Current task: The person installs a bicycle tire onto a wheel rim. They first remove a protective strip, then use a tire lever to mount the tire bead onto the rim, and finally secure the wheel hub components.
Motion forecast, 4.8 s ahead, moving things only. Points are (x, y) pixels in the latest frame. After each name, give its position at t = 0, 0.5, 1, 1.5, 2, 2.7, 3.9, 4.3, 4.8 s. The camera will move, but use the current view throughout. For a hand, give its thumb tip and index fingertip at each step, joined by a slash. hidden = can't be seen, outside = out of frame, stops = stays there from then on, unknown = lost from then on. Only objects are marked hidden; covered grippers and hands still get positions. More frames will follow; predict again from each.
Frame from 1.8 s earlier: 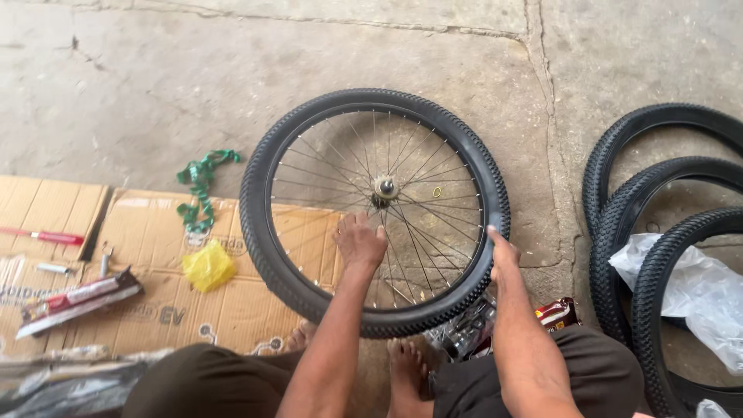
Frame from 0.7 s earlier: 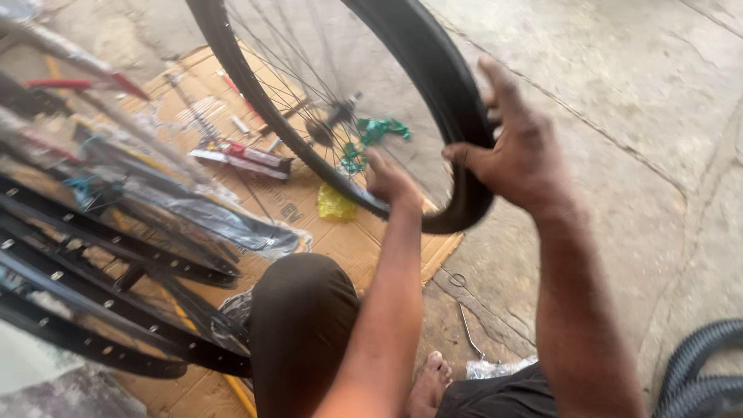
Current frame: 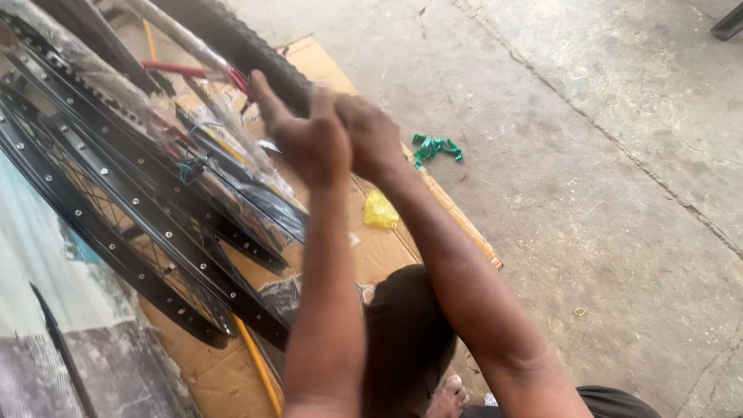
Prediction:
bicycle wheel with black knobby tire: (238, 52) (296, 134) stops
bare black spoked wheel rim: (110, 232) (110, 232) (124, 212) (27, 236) (495, 59) (512, 246) (507, 243) stops
green rim tape strip: (434, 150) (434, 150) (434, 150) (434, 150) (434, 150) (434, 150) (412, 147) (424, 149) (694, 335)
left hand: (322, 81)/(261, 69) (82, 270)/(81, 270) (160, 233)/(163, 234) (61, 276)/(73, 272) (515, 108)/(517, 130) (497, 281)/(496, 274) (400, 160)/(390, 152) (458, 119)/(453, 123) (632, 285)/(619, 291)
right hand: (328, 123)/(336, 104) (223, 223)/(221, 193) (179, 294)/(183, 230) (216, 365)/(234, 332) (555, 261)/(545, 249) (508, 349)/(517, 366) (465, 279)/(468, 274) (509, 261)/(511, 255) (642, 265)/(625, 244)

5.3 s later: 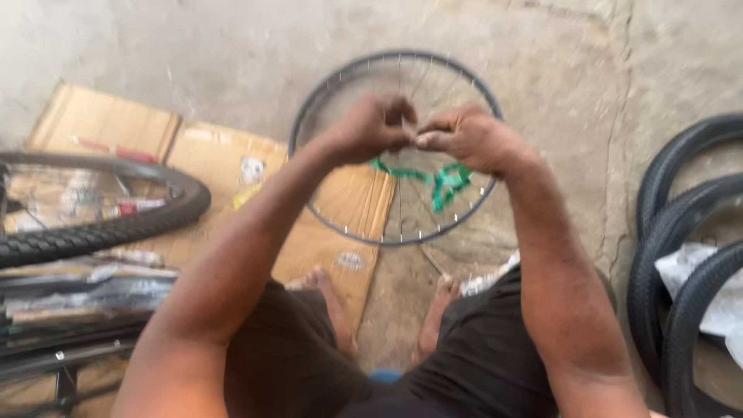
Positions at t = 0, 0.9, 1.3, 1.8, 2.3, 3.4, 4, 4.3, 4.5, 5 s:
bare black spoked wheel rim: (397, 151) (397, 151) (397, 151) (389, 148) (425, 90) (471, 93) (447, 122) (442, 112) (451, 116) (470, 121)
green rim tape strip: (435, 180) (485, 138) (522, 123) (549, 118) (454, 170) (503, 129) (503, 135) (462, 154) (470, 140) (492, 151)
left hand: (423, 137)/(417, 125) (389, 122)/(386, 127) (331, 96)/(338, 91) (328, 207)/(326, 217) (385, 92)/(361, 40) (494, 139)/(473, 61) (437, 111)/(408, 102) (423, 72)/(387, 69) (439, 69)/(408, 45) (329, 111)/(344, 105)
right hand: (416, 143)/(413, 133) (616, 42)/(611, 49) (706, 46)/(696, 52) (546, 57)/(547, 47) (459, 126)/(448, 125) (522, 63)/(522, 58) (565, 66)/(567, 59) (493, 100)/(483, 105) (503, 82)/(494, 88) (497, 116)/(489, 117)

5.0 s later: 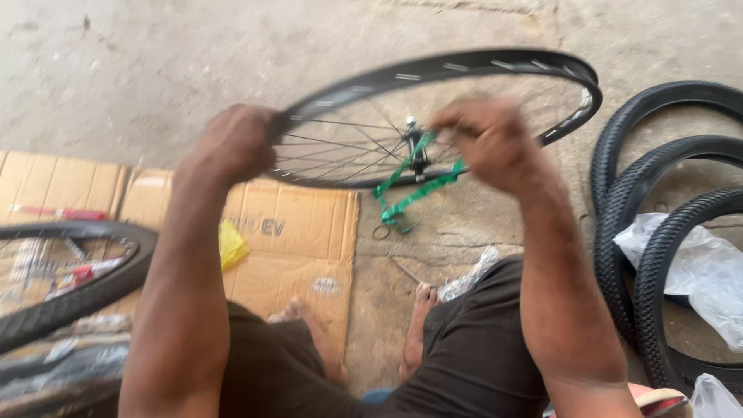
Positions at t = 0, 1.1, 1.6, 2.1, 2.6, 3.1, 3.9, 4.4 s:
bare black spoked wheel rim: (418, 130) (373, 185) (355, 171) (373, 174) (371, 174) (370, 183) (363, 169) (388, 143)
green rim tape strip: (416, 183) (410, 202) (413, 200) (396, 157) (401, 162) (399, 171) (378, 135) (367, 119)
left hand: (275, 145)/(290, 135) (374, 164)/(362, 148) (423, 178)/(421, 104) (365, 124)/(355, 108) (374, 141)/(344, 128) (365, 153)/(335, 150) (345, 108)/(305, 132) (268, 88)/(258, 128)
right hand: (436, 128)/(429, 130) (429, 161)/(425, 164) (438, 156)/(437, 153) (434, 130)/(431, 125) (450, 150)/(457, 139) (446, 163)/(448, 155) (423, 127)/(425, 132) (503, 51)/(506, 59)

